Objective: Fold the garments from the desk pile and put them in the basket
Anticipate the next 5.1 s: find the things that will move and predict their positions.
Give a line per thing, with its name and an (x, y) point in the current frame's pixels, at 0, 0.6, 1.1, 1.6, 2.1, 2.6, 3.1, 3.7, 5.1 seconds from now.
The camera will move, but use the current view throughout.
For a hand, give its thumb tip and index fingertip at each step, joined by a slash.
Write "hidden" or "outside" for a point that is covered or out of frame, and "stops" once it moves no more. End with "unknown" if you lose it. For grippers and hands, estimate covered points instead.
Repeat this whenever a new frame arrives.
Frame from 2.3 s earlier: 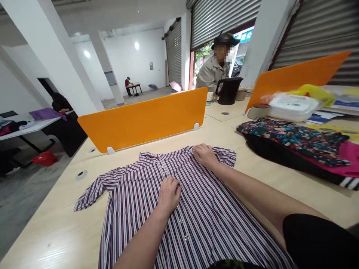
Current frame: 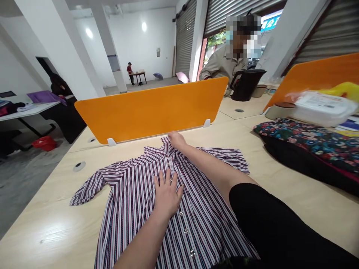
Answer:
right hand: (170, 139)/(168, 138) (163, 141)/(160, 139) (148, 147)/(150, 147) (157, 141)/(155, 139) (156, 139)/(152, 137) (150, 148)/(149, 145) (146, 150)/(146, 144) (213, 146)/(211, 146) (277, 151)/(268, 150)

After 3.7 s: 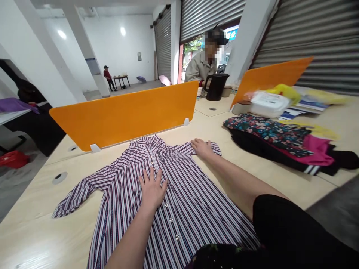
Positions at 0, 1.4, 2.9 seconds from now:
right hand: (192, 142)/(191, 142) (239, 141)/(234, 141) (165, 165)/(161, 158)

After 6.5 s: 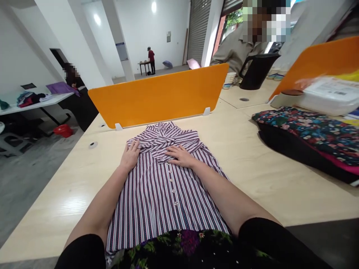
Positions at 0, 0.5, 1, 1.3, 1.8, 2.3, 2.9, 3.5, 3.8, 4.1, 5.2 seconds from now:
left hand: (138, 152)/(143, 149) (134, 148)/(136, 144) unknown
right hand: (168, 161)/(164, 154) (173, 141)/(174, 144) (171, 128)/(174, 130) (172, 136)/(174, 134) (172, 143)/(173, 145) (171, 138)/(171, 141) (168, 135)/(169, 137) (166, 142)/(170, 144) (176, 145)/(176, 146) (169, 142)/(167, 140) (176, 147)/(178, 139)

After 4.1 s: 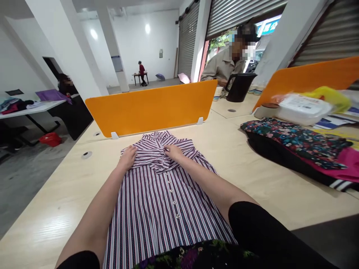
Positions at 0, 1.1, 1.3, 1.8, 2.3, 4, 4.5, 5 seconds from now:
left hand: (137, 155)/(137, 150) (141, 160)/(136, 152) (139, 159)/(134, 151) (138, 155)/(134, 149) (138, 156)/(134, 149) (129, 224)/(129, 203) unknown
right hand: (166, 151)/(165, 149) (174, 156)/(175, 147) (176, 150)/(177, 143) (175, 149)/(176, 142) (175, 149)/(176, 141) (200, 186)/(195, 171) (298, 221)/(294, 221) (253, 241)/(255, 244)

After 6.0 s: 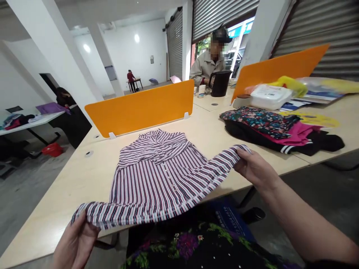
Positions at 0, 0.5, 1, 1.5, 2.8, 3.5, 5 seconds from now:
striped button-up shirt: (160, 176) (156, 153) (155, 151) (157, 171) (159, 171) (154, 170) (139, 187)
left hand: (89, 210)/(90, 201) (117, 150)/(117, 152) (119, 174)/(124, 172) (113, 202)/(116, 201) (127, 165)/(126, 159) (173, 147)/(172, 152) (130, 171)/(132, 166)

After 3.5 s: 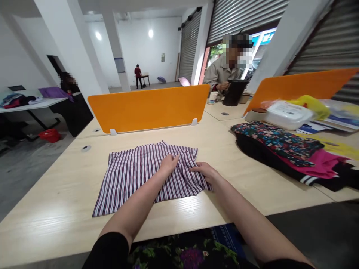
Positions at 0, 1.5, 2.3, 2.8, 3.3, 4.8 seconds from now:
striped button-up shirt: (153, 176) (132, 194) (129, 193) (129, 195) (130, 194) (114, 231)
left hand: (178, 155)/(176, 160) (128, 175)/(131, 170) (94, 204)/(101, 191) (117, 207)/(116, 193) (118, 209)/(113, 194) outside/(90, 256)
right hand: (189, 171)/(189, 167) (144, 179)/(143, 180) (147, 161)/(144, 160) (139, 166)/(138, 161) (125, 156)/(123, 157) (130, 204)/(130, 198)

